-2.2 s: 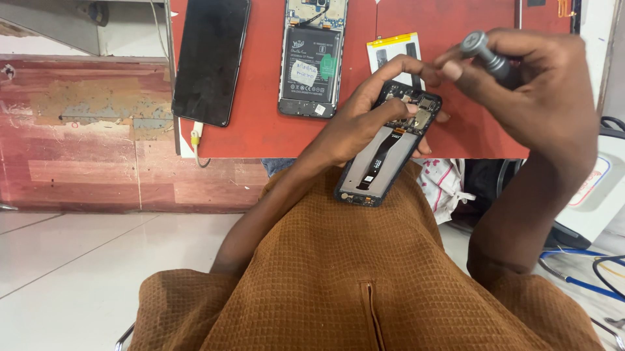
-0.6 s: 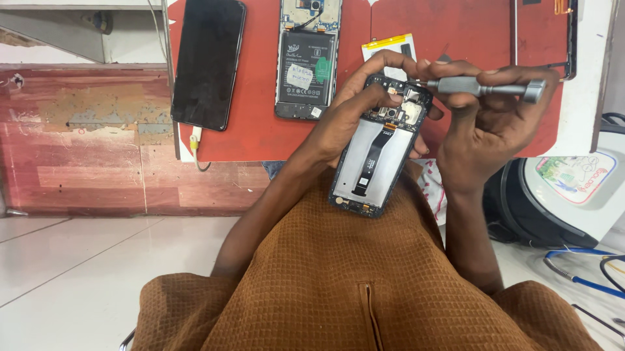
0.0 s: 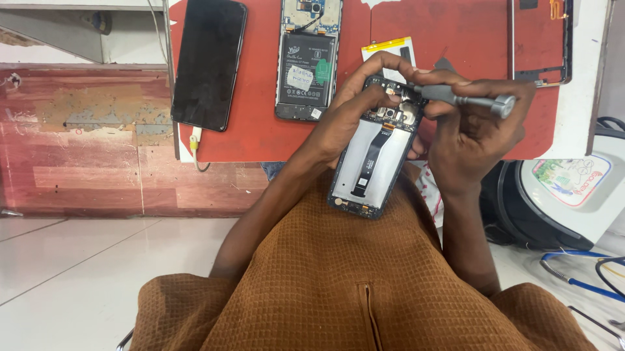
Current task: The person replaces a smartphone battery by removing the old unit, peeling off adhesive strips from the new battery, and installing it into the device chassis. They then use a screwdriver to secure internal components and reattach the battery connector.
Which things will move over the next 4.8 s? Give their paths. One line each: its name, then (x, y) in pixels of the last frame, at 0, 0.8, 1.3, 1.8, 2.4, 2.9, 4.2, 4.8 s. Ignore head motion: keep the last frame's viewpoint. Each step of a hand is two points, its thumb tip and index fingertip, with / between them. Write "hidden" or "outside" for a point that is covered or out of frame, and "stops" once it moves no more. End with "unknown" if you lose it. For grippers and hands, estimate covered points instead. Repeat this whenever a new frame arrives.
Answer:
opened black smartphone chassis: (378, 147) (379, 147) (380, 146) (381, 146) (380, 149) (374, 151) (359, 135) (366, 128)
silver precision screwdriver: (455, 98) (478, 95) (472, 100) (461, 102) (454, 114) (515, 70) hidden hidden
left hand: (393, 98)/(411, 73) (397, 99)/(413, 72) (400, 104)/(416, 74) (403, 103)/(417, 75) (401, 104)/(414, 77) (378, 74)/(404, 66) (349, 34)/(409, 30) (322, 20)/(392, 5)
right hand: (441, 89)/(474, 86) (464, 92)/(494, 84) (456, 89)/(486, 81) (449, 86)/(476, 82) (453, 94)/(467, 91) (440, 93)/(459, 69) (398, 68)/(389, 56) outside

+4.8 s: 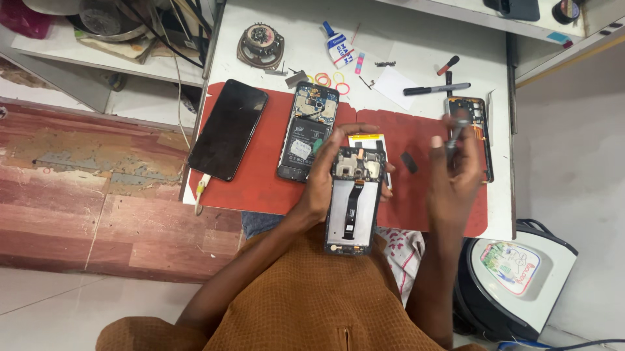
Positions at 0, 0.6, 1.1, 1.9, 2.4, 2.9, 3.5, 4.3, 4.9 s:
opened black smartphone chassis: (355, 201) (354, 197) (346, 192) (340, 185) (343, 189) (338, 183) (342, 186) stops
silver precision screwdriver: (454, 138) (427, 139) (411, 141) stops
white battery with yellow and orange edges: (367, 143) (367, 143) (373, 160) (392, 139) (415, 157) (361, 203) (347, 204) (342, 202) (339, 202)
left hand: (335, 133)/(374, 131) (353, 147)/(347, 108) (326, 135)/(324, 106) (282, 133)/(311, 105) (307, 134)/(334, 121) (306, 132)/(336, 125) (312, 133)/(341, 135) stops
right hand: (436, 137)/(457, 111) (424, 146)/(429, 122) (369, 175)/(381, 145) (388, 154)/(396, 129) (435, 151)/(435, 138) (379, 198)/(394, 148) (360, 200)/(366, 160) (355, 197)/(369, 167) (351, 193)/(364, 167)

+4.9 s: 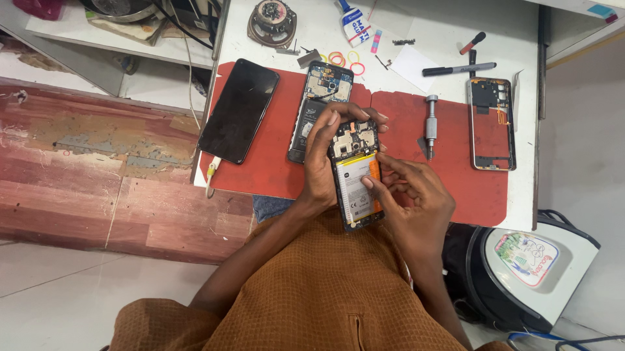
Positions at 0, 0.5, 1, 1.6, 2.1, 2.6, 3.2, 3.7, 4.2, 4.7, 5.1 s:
opened black smartphone chassis: (356, 175) (357, 176) (356, 175) (358, 177) (357, 180) (367, 178) (396, 136) (396, 136) (395, 135) (419, 144) (416, 143)
white battery with yellow and orange edges: (358, 188) (359, 187) (358, 186) (360, 188) (359, 191) (369, 189) (395, 149) (394, 150) (390, 151) (422, 161) (414, 160)
left hand: (331, 118)/(360, 119) (333, 117)/(360, 119) (336, 119)/(358, 119) (335, 118)/(358, 122) (333, 119)/(359, 122) (333, 117)/(359, 99) (382, 140)/(394, 134) (381, 139)/(394, 133) (378, 135)/(394, 130) (383, 143)/(402, 120) (393, 152)/(399, 122)
right hand: (368, 180)/(382, 153) (351, 222)/(375, 159) (348, 212)/(373, 157) (346, 204)/(375, 164) (344, 201)/(394, 143) (352, 202)/(364, 164) (375, 156)/(395, 127) (374, 157)/(395, 127) (410, 144)/(399, 124) (437, 143)/(409, 141) (428, 147)/(407, 138)

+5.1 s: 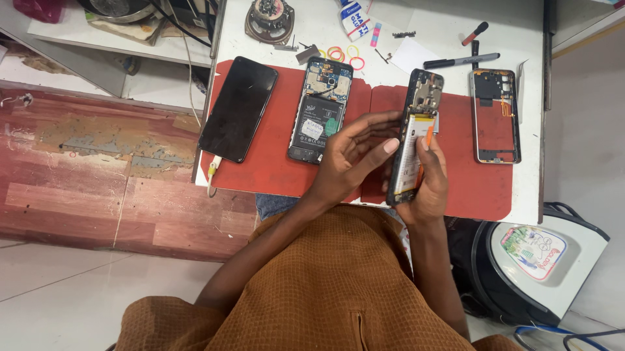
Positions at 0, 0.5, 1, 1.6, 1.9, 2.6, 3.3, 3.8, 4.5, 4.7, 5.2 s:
opened black smartphone chassis: (415, 137) (424, 139) (424, 142) (422, 143) (417, 143) (421, 144) (407, 160) (402, 163) (400, 171) (400, 171) (416, 155)
white battery with yellow and orange edges: (414, 154) (415, 158) (416, 160) (414, 160) (411, 160) (414, 159) (411, 178) (408, 182) (410, 178) stops
left hand: (392, 146)/(398, 115) (386, 144)/(391, 123) (387, 146)/(390, 135) (387, 148)/(387, 141) (386, 148)/(384, 142) (387, 151)/(389, 141) (392, 162)/(390, 130) (390, 166)/(387, 138) (396, 178)/(374, 102) (396, 180)/(377, 104) (385, 157)/(388, 123)
right hand: (427, 141)/(406, 131) (416, 147)/(425, 129) (415, 148)/(424, 138) (411, 150)/(419, 139) (406, 149)/(413, 140) (412, 147)/(417, 137) (421, 156)/(397, 166) (418, 161)/(386, 160) (412, 163)/(373, 168) (409, 167)/(370, 171) (416, 159)/(411, 144)

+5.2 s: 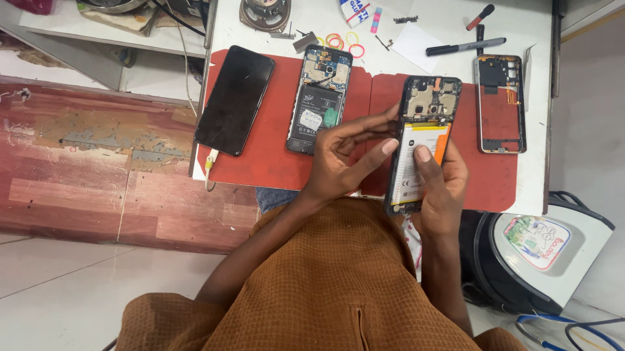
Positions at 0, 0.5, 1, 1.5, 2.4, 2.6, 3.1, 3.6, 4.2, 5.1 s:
opened black smartphone chassis: (423, 144) (420, 145) (418, 145) (414, 146) (404, 146) (403, 146) (418, 143) (431, 138) (436, 132) (430, 133)
white battery with yellow and orange edges: (420, 164) (417, 165) (414, 164) (410, 164) (401, 164) (400, 165) (412, 160) (425, 154) (429, 150) (423, 151)
left hand: (390, 147)/(393, 109) (387, 140)/(391, 114) (380, 132)/(384, 113) (378, 130)/(381, 120) (372, 131)/(372, 121) (372, 132)/(372, 121) (382, 129)/(388, 111) (395, 137)/(404, 120) (396, 137)/(404, 119) (393, 143)/(398, 117)
right hand: (423, 148)/(418, 132) (417, 150)/(420, 130) (410, 152)/(414, 137) (403, 152)/(411, 144) (388, 153)/(401, 145) (388, 153)/(401, 146) (408, 149)/(415, 135) (423, 142)/(429, 130) (425, 137)/(434, 127) (415, 137)/(423, 128)

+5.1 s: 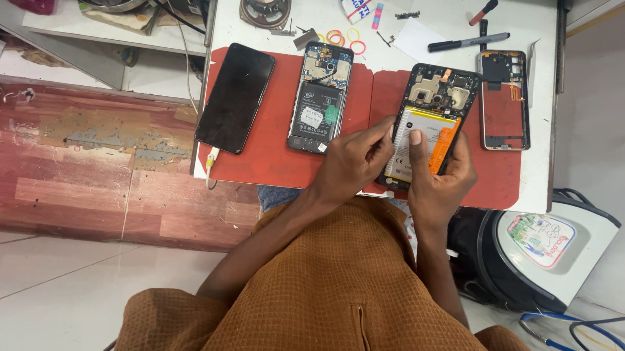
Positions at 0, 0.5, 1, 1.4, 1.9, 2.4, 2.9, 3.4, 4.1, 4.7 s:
opened black smartphone chassis: (431, 130) (431, 128) (431, 128) (425, 127) (423, 129) (426, 127) (416, 135) (416, 136) (416, 136) (406, 138)
white battery with yellow and orange edges: (424, 147) (425, 145) (425, 145) (417, 144) (416, 145) (422, 143) (417, 155) (416, 155) (415, 154) (405, 157)
left hand: (394, 140)/(399, 113) (394, 130)/(403, 115) (394, 132)/(398, 111) (387, 134)/(392, 113) (387, 138)/(390, 125) (388, 129)/(397, 114) (377, 126)/(381, 126) (389, 145)/(386, 149) (389, 148)/(383, 154) (386, 131)/(401, 116)
right hand: (416, 134)/(424, 125) (421, 131)/(427, 120) (418, 130)/(428, 122) (408, 131)/(419, 124) (406, 131)/(417, 126) (420, 130)/(421, 121) (422, 138)/(407, 132) (422, 138)/(408, 131) (419, 139)/(408, 129) (409, 143)/(404, 124)

